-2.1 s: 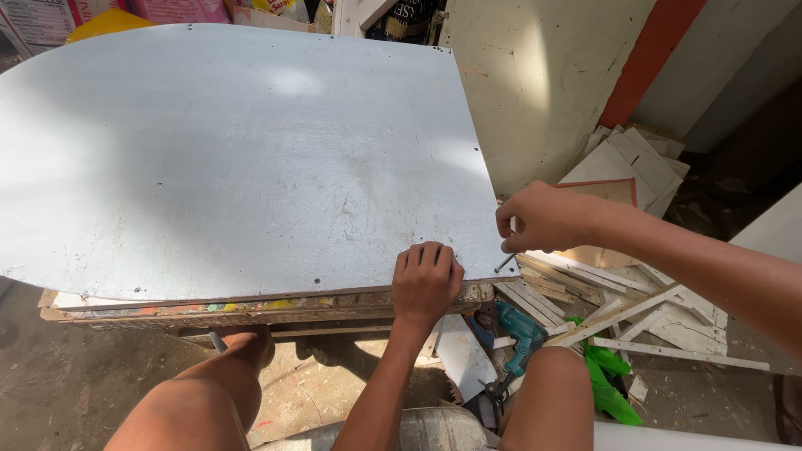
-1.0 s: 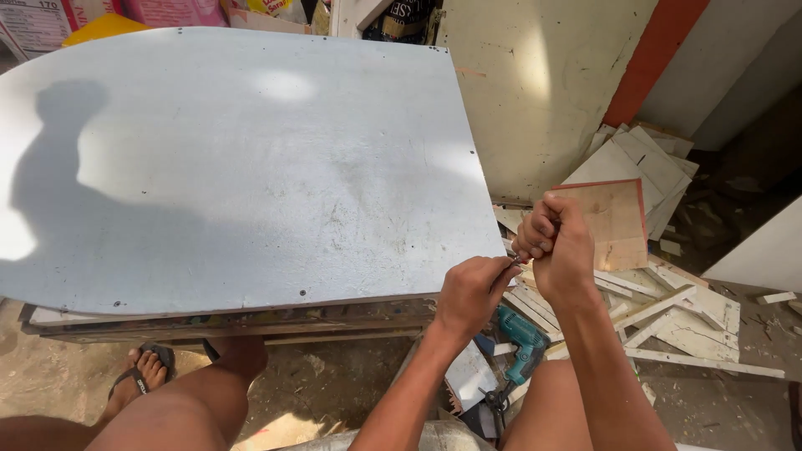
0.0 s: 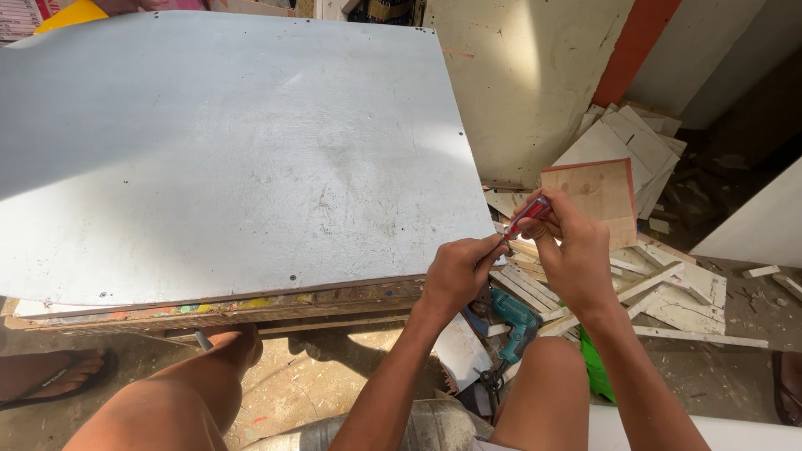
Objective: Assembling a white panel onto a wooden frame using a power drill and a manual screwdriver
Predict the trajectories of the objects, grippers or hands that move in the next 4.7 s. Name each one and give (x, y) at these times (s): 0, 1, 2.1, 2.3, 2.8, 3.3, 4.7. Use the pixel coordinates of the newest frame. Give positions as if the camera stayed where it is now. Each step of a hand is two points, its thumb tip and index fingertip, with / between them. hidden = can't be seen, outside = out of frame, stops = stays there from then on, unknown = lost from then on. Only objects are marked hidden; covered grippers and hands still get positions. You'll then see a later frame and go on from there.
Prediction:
red-handled screwdriver: (524, 219) (515, 215) (507, 211) (516, 238) (539, 301) (507, 313) (556, 292)
white arched panel: (241, 157) (241, 157) (241, 157) (241, 157) (245, 160) (238, 186) (242, 161)
left hand: (503, 246)/(507, 237) (504, 245)/(503, 243) (491, 244)/(501, 241) (452, 262)/(459, 242) (42, 284)/(22, 293) (289, 398)/(303, 386) (152, 270)/(160, 269)
right hand: (524, 218)/(526, 199) (528, 159)/(500, 174) (530, 163)/(508, 199) (563, 168)/(551, 208) (489, 236)/(502, 266) (487, 238)/(503, 270) (565, 217)/(547, 235)

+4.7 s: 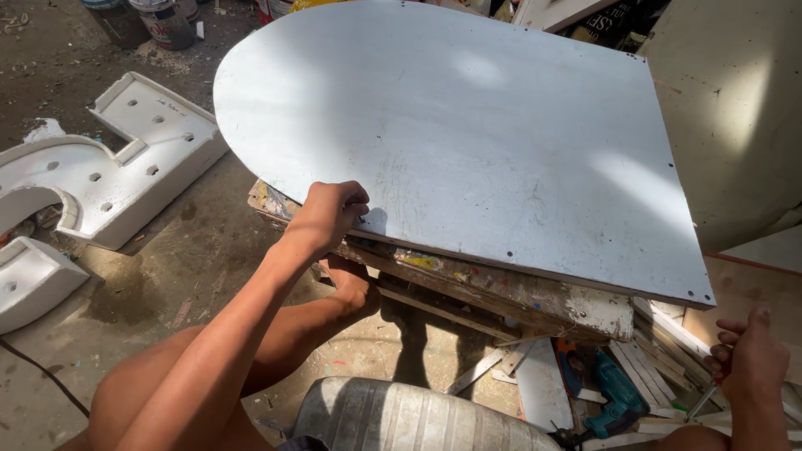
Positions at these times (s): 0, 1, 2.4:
red-handled screwdriver: (712, 391) (425, 206) (366, 176)
right hand: (759, 316)/(723, 325) (431, 189)/(438, 170) (355, 170)/(358, 145)

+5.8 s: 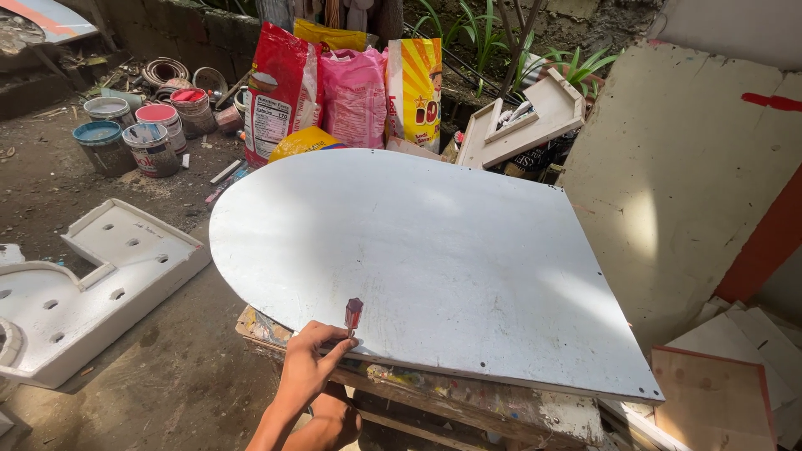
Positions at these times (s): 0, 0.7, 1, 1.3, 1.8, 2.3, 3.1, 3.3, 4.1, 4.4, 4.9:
small dark screw: hidden (347, 337) (341, 353) (337, 359) (338, 357) (341, 357) (343, 354) (341, 356) (343, 350) (342, 344) hidden
left hand: (354, 342)/(351, 337) (346, 345)/(350, 334) (363, 330)/(358, 304) (354, 330)/(359, 310) (357, 328)/(362, 310) (362, 326)/(361, 304) (369, 334)/(358, 309) (361, 327)/(362, 309) (364, 331)/(361, 312) (373, 317)/(365, 307) (346, 298)/(342, 286)

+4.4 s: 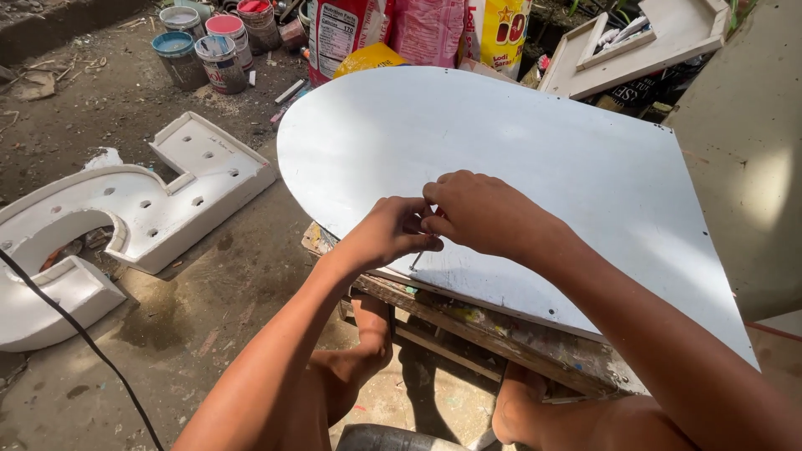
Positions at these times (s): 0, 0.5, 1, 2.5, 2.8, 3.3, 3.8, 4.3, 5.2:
red-handled screwdriver: (425, 233) (423, 256) (417, 250) (425, 244) (423, 234) (433, 240) (429, 240) (416, 229) (422, 254)
small dark screw: (412, 268) hidden hidden (409, 257) (412, 255) (417, 251) (412, 253) (404, 243) (410, 264)
left hand: (447, 246)/(438, 234) (413, 225)/(409, 213) (405, 231)/(409, 217) (417, 185)/(428, 195) (421, 229)/(429, 225) (384, 263)/(365, 256) (430, 273)/(363, 286) (421, 270)/(362, 284) (415, 275)/(373, 287)
right hand: (429, 219)/(443, 211) (442, 246)/(449, 250) (427, 231)/(432, 247) (421, 177)/(431, 222) (416, 179)/(433, 222) (423, 177)/(446, 215) (419, 178)/(438, 215) (393, 174)/(415, 212) (429, 251)/(434, 253)

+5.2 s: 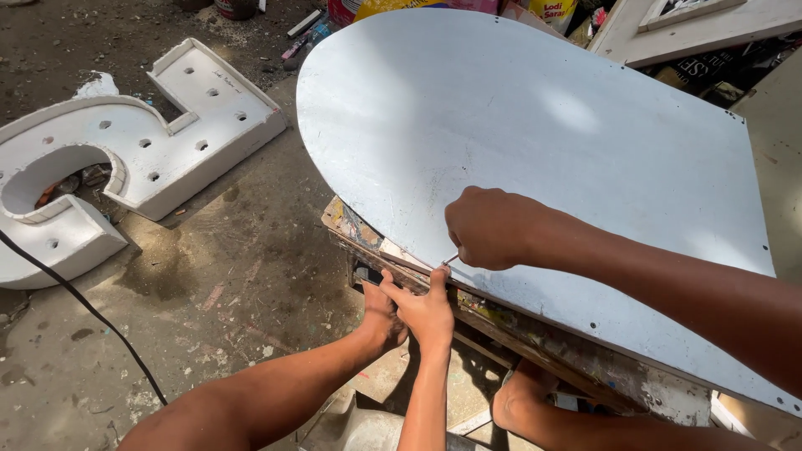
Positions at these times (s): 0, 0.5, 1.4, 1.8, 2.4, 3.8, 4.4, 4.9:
red-handled screwdriver: (459, 253) (460, 254) (462, 257) (480, 263) (459, 257) (459, 262) (465, 258) (472, 250)
right hand: (468, 251)/(472, 253) (471, 250)/(481, 264) (494, 255)/(487, 257) (484, 268)/(482, 264) (486, 255)/(487, 260) (494, 256)/(496, 260) (476, 257)/(478, 250) (473, 256)/(488, 262)

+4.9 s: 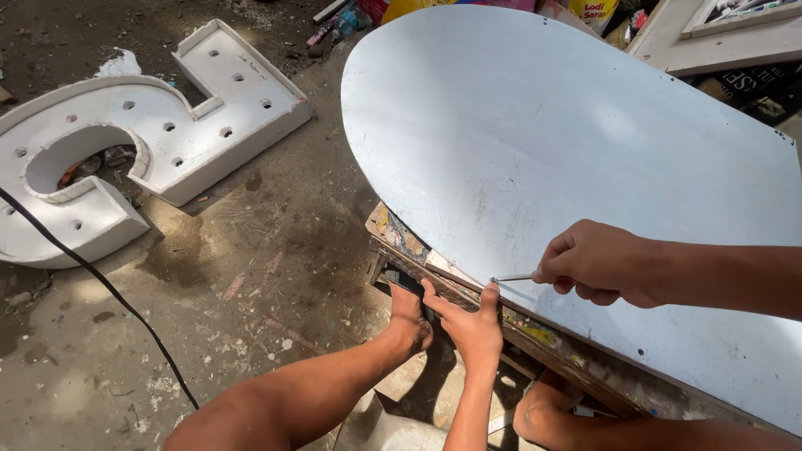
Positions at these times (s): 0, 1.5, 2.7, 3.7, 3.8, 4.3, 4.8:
red-handled screwdriver: (533, 277) (531, 284) (539, 283) (524, 275) (523, 274) (525, 276) (547, 286)
left hand: (489, 283)/(425, 282) (487, 300)/(419, 284) (528, 285)/(527, 280) (524, 291)/(507, 293) (528, 293)/(513, 293) (537, 294)/(533, 293) (557, 327)/(561, 293)
right hand: (534, 283)/(550, 292) (581, 271)/(565, 289) (593, 283)/(561, 279) (566, 282)/(567, 280) (555, 282)/(570, 278) (548, 277)/(554, 260) (561, 270)/(601, 308)

